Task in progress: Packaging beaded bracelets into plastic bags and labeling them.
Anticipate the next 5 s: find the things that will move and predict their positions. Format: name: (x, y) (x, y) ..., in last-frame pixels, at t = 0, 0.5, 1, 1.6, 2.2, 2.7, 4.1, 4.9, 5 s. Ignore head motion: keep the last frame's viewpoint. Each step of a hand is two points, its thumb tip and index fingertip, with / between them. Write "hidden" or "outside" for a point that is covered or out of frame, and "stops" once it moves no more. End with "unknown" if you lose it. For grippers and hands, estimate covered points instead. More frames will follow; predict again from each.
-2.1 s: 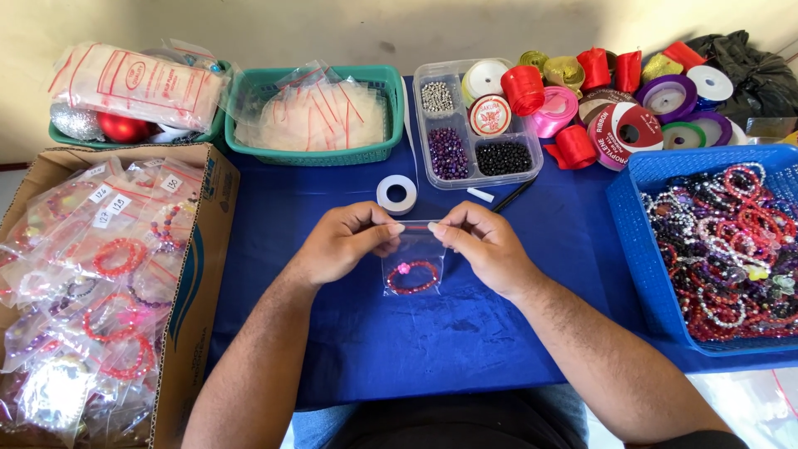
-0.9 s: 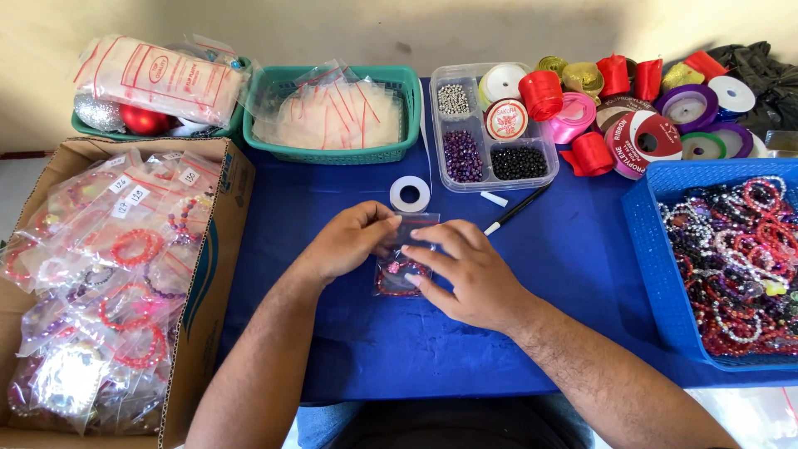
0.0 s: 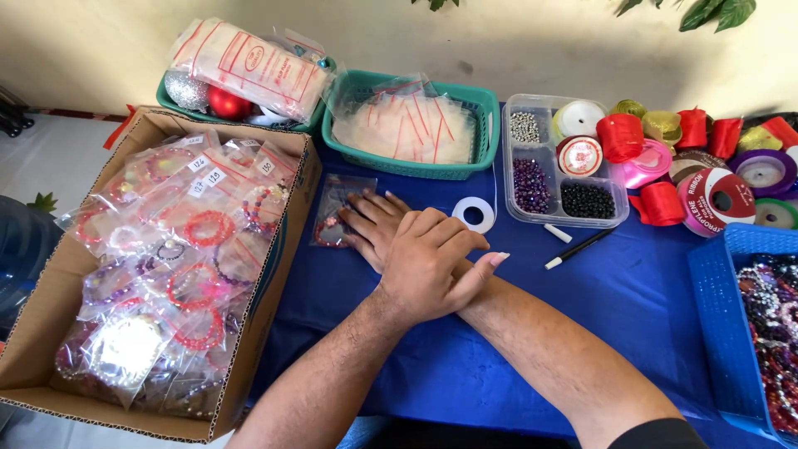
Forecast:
clear bag with red bracelet: (342, 211) (362, 210) stops
silver and dark beaded bracelet: hidden hidden hidden (775, 299) outside (632, 279) (481, 298) (485, 294) (484, 291)
small clear zip bag: hidden hidden hidden hidden hidden hidden hidden (463, 185) (473, 205)
left hand: (495, 263)/(482, 249) (497, 261)/(483, 251) (489, 279)/(481, 274) (488, 277)/(480, 270) (491, 278)/(482, 270) (496, 275)/(492, 259) (370, 134)/(368, 112) (468, 204)/(464, 174) (474, 225)/(472, 195)
right hand: (348, 241)/(341, 209) (448, 256)/(443, 214) (729, 280)/(730, 264) (769, 298)/(781, 303) outside (644, 268)/(648, 261) (482, 288)/(488, 282) (483, 322)/(487, 278) (484, 309)/(491, 287)

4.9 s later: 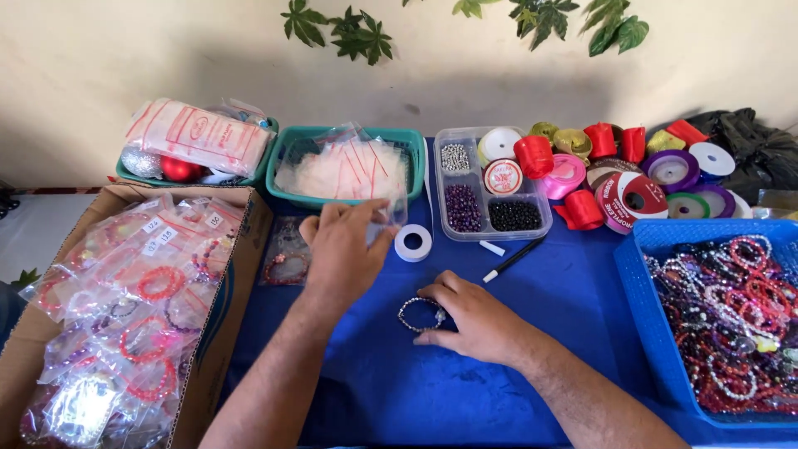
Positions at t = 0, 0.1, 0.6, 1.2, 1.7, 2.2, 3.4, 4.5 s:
silver and dark beaded bracelet: (421, 314) (422, 311) (438, 273) (440, 268) (439, 283) (440, 277) (432, 289) (435, 315)
small clear zip bag: (385, 215) (398, 231) (403, 260) (415, 281) (422, 308) (418, 311) (427, 294) (437, 300)
left hand: (392, 231)/(385, 204) (401, 249)/(395, 222) (408, 274)/(402, 246) (417, 296)/(420, 266) (435, 310)/(426, 280) (433, 303)/(419, 270) (435, 309)/(421, 242) (417, 269)/(421, 273)
right hand: (421, 342)/(423, 299) (423, 329)/(429, 307) (450, 276)/(456, 266) (454, 273)/(461, 268) (454, 288)/(440, 269) (454, 279)/(452, 256) (455, 277)/(457, 270) (457, 272)/(461, 280)

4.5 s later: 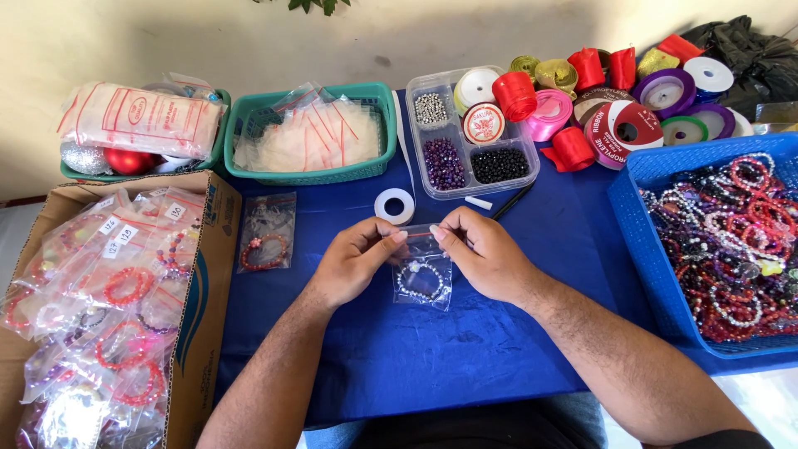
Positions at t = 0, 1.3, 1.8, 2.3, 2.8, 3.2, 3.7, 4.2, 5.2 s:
silver and dark beaded bracelet: (421, 281) (424, 293) (426, 291) (427, 294) (423, 283) (408, 272) (395, 234) (281, 235) (291, 245)
small clear zip bag: (421, 266) (425, 277) (428, 276) (428, 278) (424, 265) (408, 249) (401, 205) (275, 217) (291, 229)
left hand: (397, 237)/(403, 240) (403, 243)/(407, 249) (406, 244)/(413, 244) (403, 244)/(408, 251) (394, 236)/(395, 245) (376, 217)/(386, 224) (393, 237)/(401, 220) (441, 291)/(440, 261) (443, 285)/(439, 240)
right hand: (438, 234)/(443, 242) (425, 247)/(426, 250) (422, 246)/(417, 245) (424, 247)/(424, 249) (442, 232)/(435, 240) (429, 250)/(440, 206) (411, 225)/(412, 212) (280, 227)/(272, 217) (336, 255)/(326, 240)

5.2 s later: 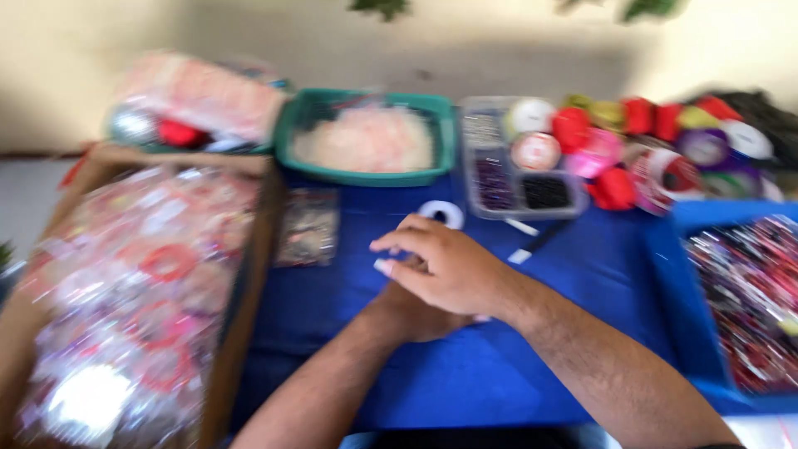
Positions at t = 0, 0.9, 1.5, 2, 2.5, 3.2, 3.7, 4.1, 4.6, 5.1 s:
pale beaded bracelet with flower charms: hidden hidden (696, 267) (776, 241) (700, 272) (525, 280) (520, 280) (520, 291) (508, 297) (498, 309)
left hand: (475, 314)/(475, 269) (504, 333)/(514, 273) (507, 332)/(514, 273) (512, 331)/(516, 275) (520, 315)/(516, 268) (496, 284)/(493, 275) (511, 291)/(520, 277) (517, 295)/(515, 250) (503, 290)/(504, 265) (488, 305)/(482, 294)
right hand: (387, 271)/(377, 253) (745, 265)/(741, 256) (706, 265)/(712, 257) outside (755, 264)/(764, 254) (562, 254)/(562, 246) (529, 287)/(520, 264) (518, 314)/(510, 270) (524, 307)/(516, 263) (511, 320)/(501, 288)

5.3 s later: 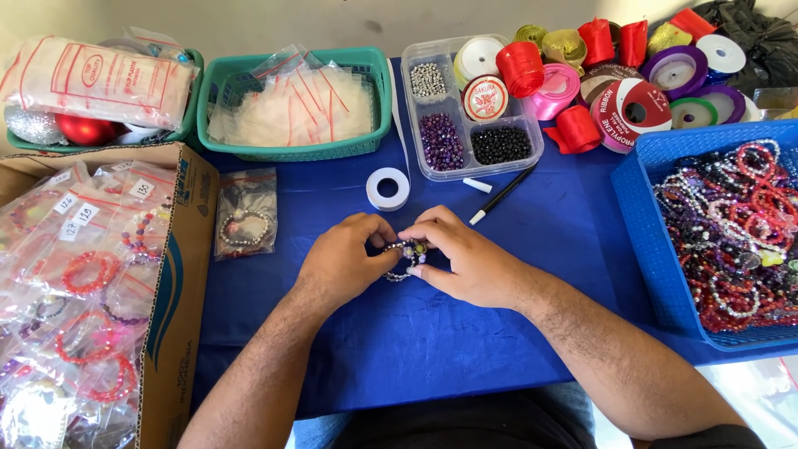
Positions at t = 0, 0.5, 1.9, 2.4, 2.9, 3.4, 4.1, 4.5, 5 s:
small clear zip bag: hidden hidden hidden hidden (293, 111) (277, 85) (395, 271) (401, 274) (380, 260)
left hand: (395, 256)/(389, 241) (394, 251)/(383, 244) (332, 174)/(323, 182) (319, 136)/(293, 103) (303, 113)/(299, 109) (263, 63)/(255, 67) (396, 229)/(405, 235) (401, 230)/(411, 241) (383, 235)/(386, 226)
right hand: (420, 275)/(402, 236) (431, 273)/(426, 252) (413, 273)/(406, 250) (413, 272)/(410, 242) (413, 271)/(408, 242) (415, 269)/(411, 237) (415, 237)/(415, 243) (414, 235)/(438, 245) (421, 223)/(426, 220)

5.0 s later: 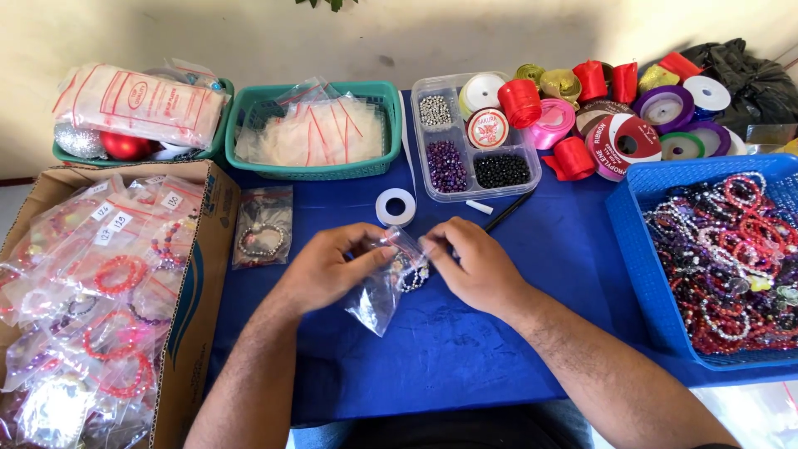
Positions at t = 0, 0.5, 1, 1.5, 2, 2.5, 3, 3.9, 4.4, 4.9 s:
pale beaded bracelet with flower charms: (409, 271) (412, 273) (431, 245) (432, 239) (430, 239) (426, 245) (423, 247) (413, 278) stops
small clear zip bag: (385, 282) (382, 283) (381, 280) (388, 285) (393, 277) (408, 278) (411, 276) (413, 262) stops
left hand: (389, 257)/(393, 249) (384, 259)/(387, 247) (384, 255)/(385, 244) (392, 262)/(399, 250) (395, 253)/(410, 240) (417, 267)/(421, 242) (413, 268)/(415, 240) (414, 266)/(417, 238) (421, 276)/(427, 250) (400, 237)/(415, 241)
right hand: (427, 247)/(431, 244) (424, 278)/(433, 264) (439, 244)/(440, 235) (451, 237)/(445, 228) (447, 238)/(447, 220) (440, 253)/(436, 232) (437, 256)/(440, 238) (435, 259)/(431, 248) (442, 244)/(442, 222) (444, 239)/(443, 242)

